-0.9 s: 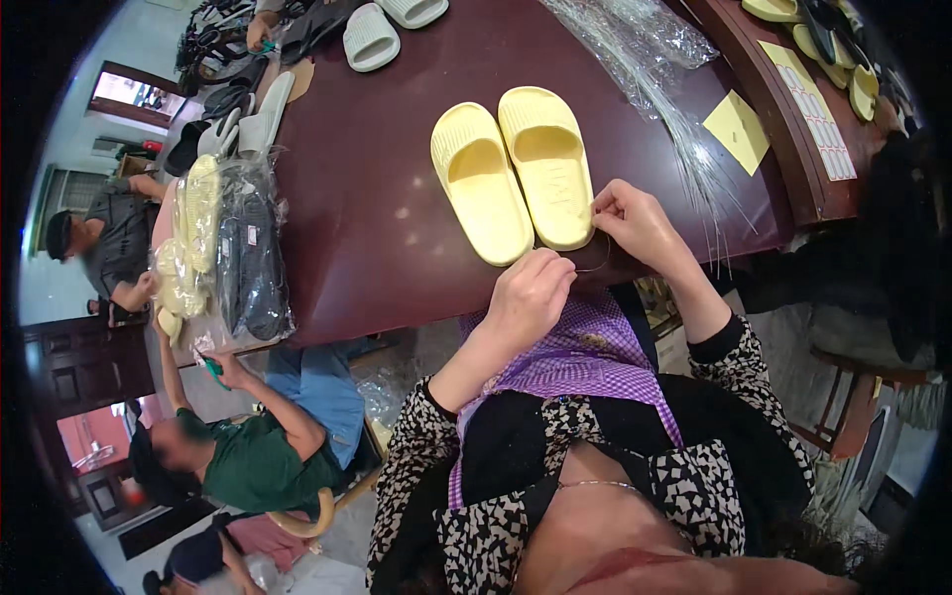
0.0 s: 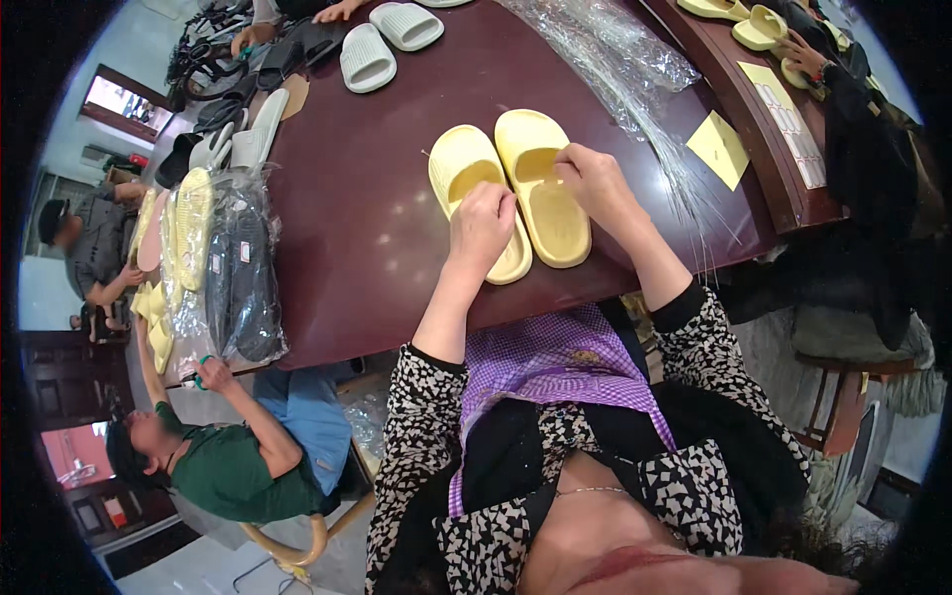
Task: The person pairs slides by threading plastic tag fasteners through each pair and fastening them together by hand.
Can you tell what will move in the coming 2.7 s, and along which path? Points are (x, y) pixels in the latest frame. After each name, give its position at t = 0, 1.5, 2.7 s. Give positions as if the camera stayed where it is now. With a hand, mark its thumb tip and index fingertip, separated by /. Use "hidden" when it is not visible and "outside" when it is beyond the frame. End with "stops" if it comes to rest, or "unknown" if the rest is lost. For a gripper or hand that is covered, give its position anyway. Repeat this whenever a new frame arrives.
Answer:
yellow slide sandal: (478, 201) (472, 206) (493, 228)
thin clear plastic tag fastener: (530, 180) (437, 135) (463, 149)
left hand: (511, 197)/(506, 197) (503, 186)/(504, 180) (448, 143)/(453, 142)
right hand: (563, 166)/(561, 160) (454, 141)/(456, 139) (478, 151)/(476, 151)

